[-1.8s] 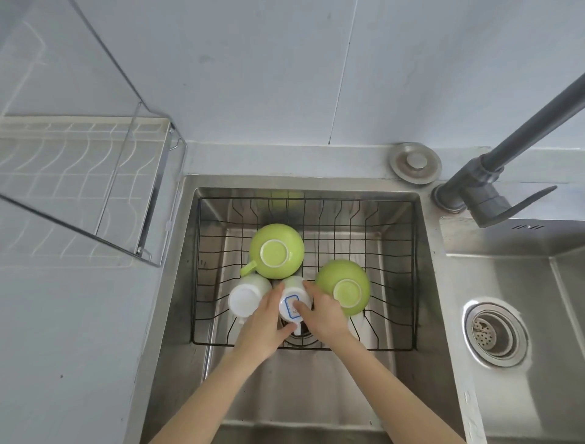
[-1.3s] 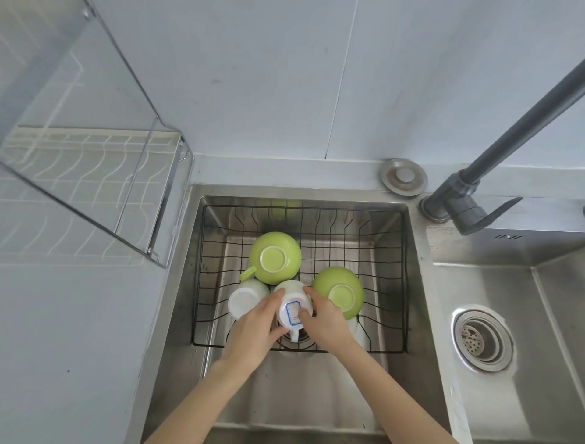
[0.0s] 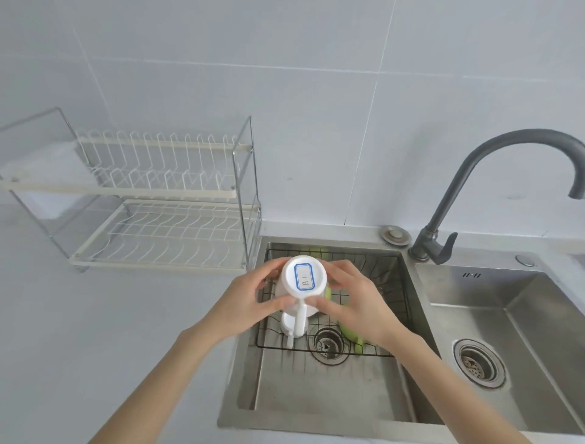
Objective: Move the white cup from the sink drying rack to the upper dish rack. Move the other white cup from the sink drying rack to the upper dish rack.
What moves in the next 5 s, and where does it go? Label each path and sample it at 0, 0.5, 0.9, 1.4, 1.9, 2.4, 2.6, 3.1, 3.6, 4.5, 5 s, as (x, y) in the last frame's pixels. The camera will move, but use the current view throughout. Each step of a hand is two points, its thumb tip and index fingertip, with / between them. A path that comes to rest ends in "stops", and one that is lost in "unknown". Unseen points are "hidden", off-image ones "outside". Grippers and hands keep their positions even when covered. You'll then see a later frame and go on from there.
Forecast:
white cup with blue label: (303, 284) (221, 235) (183, 150) (193, 136) (209, 169) stops
left hand: (298, 302)/(298, 262) (195, 238)/(212, 203) (165, 140)/(176, 115) (182, 128)/(191, 116) (198, 164)/(207, 152) (196, 164)/(204, 154) (185, 151)/(191, 138) (212, 118)/(213, 85) (282, 154)/(280, 119) (303, 266)/(297, 238) (288, 316)/(291, 292)
right hand: (305, 298)/(304, 258) (218, 236)/(222, 207) (178, 137)/(186, 118) (187, 125)/(199, 112) (206, 162)/(222, 150) (204, 160)/(209, 142) (207, 145)/(205, 120) (254, 139)/(252, 94) (323, 181)/(322, 139) (325, 276)/(321, 244) (310, 321)/(305, 296)

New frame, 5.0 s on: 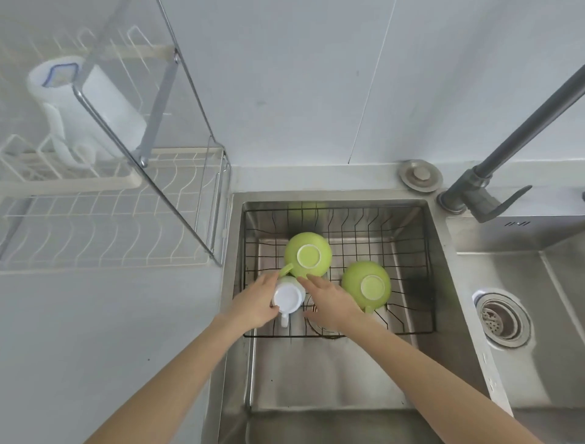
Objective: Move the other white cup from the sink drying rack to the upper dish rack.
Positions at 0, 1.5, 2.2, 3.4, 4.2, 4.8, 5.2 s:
plain white cup: (288, 295) (310, 282) (213, 297) outside outside outside outside
left hand: (278, 304)/(279, 268) (309, 310)/(308, 259) (184, 352)/(191, 264) outside outside outside outside
right hand: (306, 308)/(297, 272) (321, 306)/(310, 262) (196, 354)/(196, 252) outside outside outside outside

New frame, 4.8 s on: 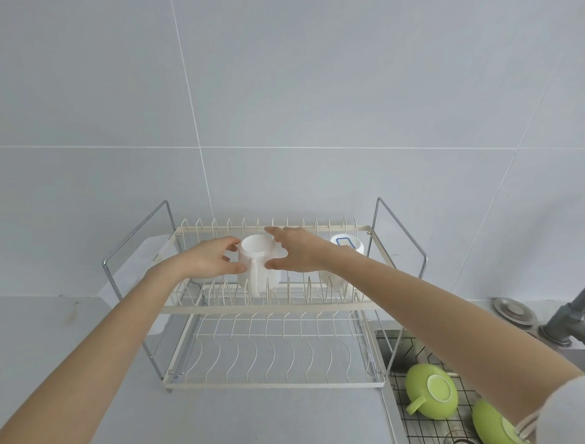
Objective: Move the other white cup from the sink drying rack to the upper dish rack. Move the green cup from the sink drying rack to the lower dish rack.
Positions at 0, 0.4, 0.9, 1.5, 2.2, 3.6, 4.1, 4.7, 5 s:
green cup: (497, 423) (497, 423) (497, 423) (497, 423) (497, 423) (504, 424) (526, 417) (559, 428) (523, 436)
left hand: (249, 268)/(245, 241) (268, 244)/(259, 216) (414, 250)/(396, 210) (567, 327)/(537, 279) (554, 389)/(521, 348) (506, 426)/(476, 408) (531, 421)/(495, 395) outside/(511, 391) outside/(478, 402)
right hand: (265, 263)/(266, 225) (312, 255)/(303, 220) (455, 276)/(445, 224) outside/(572, 288) (574, 403)/(548, 363) (521, 422)/(518, 422) (545, 410)/(539, 406) outside/(559, 388) outside/(529, 389)

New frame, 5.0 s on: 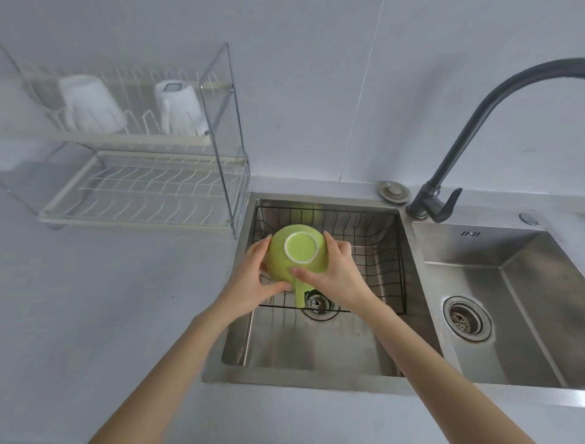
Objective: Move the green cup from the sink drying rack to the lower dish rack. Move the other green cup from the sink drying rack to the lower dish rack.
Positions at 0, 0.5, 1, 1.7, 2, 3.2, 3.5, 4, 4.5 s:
green cup: (298, 255) (218, 258) (171, 237) (195, 196) (206, 201) (208, 202) (202, 201) stops
left hand: (292, 285)/(274, 233) (201, 287)/(188, 233) (151, 262)/(145, 214) (176, 211)/(176, 180) (188, 213)/(187, 180) (186, 210)/(184, 177) (172, 209)/(178, 181) (176, 246)/(185, 219) (250, 256)/(257, 228)
right hand: (289, 269)/(322, 228) (196, 271)/(240, 230) (140, 246)/(189, 210) (172, 194)/(209, 172) (186, 193)/(218, 176) (186, 199)/(215, 178) (179, 210)/(203, 182) (200, 259)/(222, 222) (269, 270)/(287, 238)

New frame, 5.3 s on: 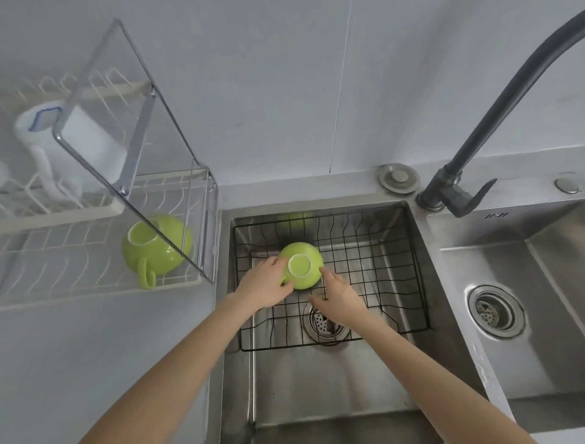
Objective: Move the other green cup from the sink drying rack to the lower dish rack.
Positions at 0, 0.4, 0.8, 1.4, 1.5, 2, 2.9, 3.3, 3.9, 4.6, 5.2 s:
green cup: (157, 244) (157, 244) (157, 244) (157, 244) (157, 244) (157, 244) (157, 244) (157, 244) (157, 244) (157, 244) (142, 247)
green cup: (301, 265) (302, 267) (299, 269) (302, 277) (303, 284) (298, 316) (110, 331) (57, 289) (67, 255) (61, 261) (74, 258)
left hand: (295, 278)/(288, 256) (296, 259)/(285, 243) (298, 259)/(284, 246) (300, 269)/(283, 255) (301, 278)/(283, 259) (281, 353)/(270, 302) (71, 376)/(67, 321) (24, 326)/(14, 272) (45, 275)/(42, 242) (37, 277)/(30, 245) (82, 268)/(60, 227)
right hand: (307, 294)/(320, 264) (307, 275)/(321, 266) (308, 270)/(323, 264) (316, 277)/(328, 267) (317, 283)/(330, 270) (311, 319)/(320, 295) (75, 345)/(123, 295) (26, 287)/(69, 252) (53, 243)/(86, 222) (59, 262)/(74, 230) (126, 263)/(144, 218)

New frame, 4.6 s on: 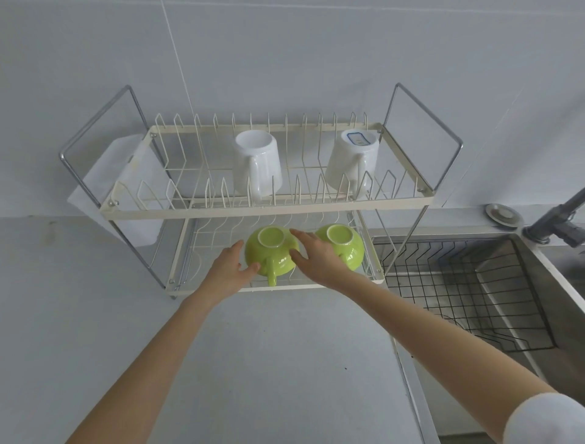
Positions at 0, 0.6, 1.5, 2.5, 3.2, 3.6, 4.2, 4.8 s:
plain white cup: (257, 165) (257, 165) (257, 165) (257, 165) (257, 165) (259, 165) (290, 165) (306, 163)
green cup: (340, 247) (328, 247) (341, 247) stops
green cup: (271, 252) (279, 251) (294, 250) stops
left hand: (260, 262)/(242, 237) (285, 260)/(263, 225) (300, 259)/(278, 223) (302, 276)/(289, 237) (291, 157)/(281, 123) (270, 145)/(257, 111) (303, 149)/(292, 125) (321, 148)/(308, 122)
right hand: (293, 249)/(293, 226) (329, 257)/(339, 223) (342, 256)/(350, 223) (352, 287)/(352, 235) (371, 161)/(370, 121) (349, 145)/(351, 111) (351, 155)/(349, 129) (350, 154)/(349, 126)

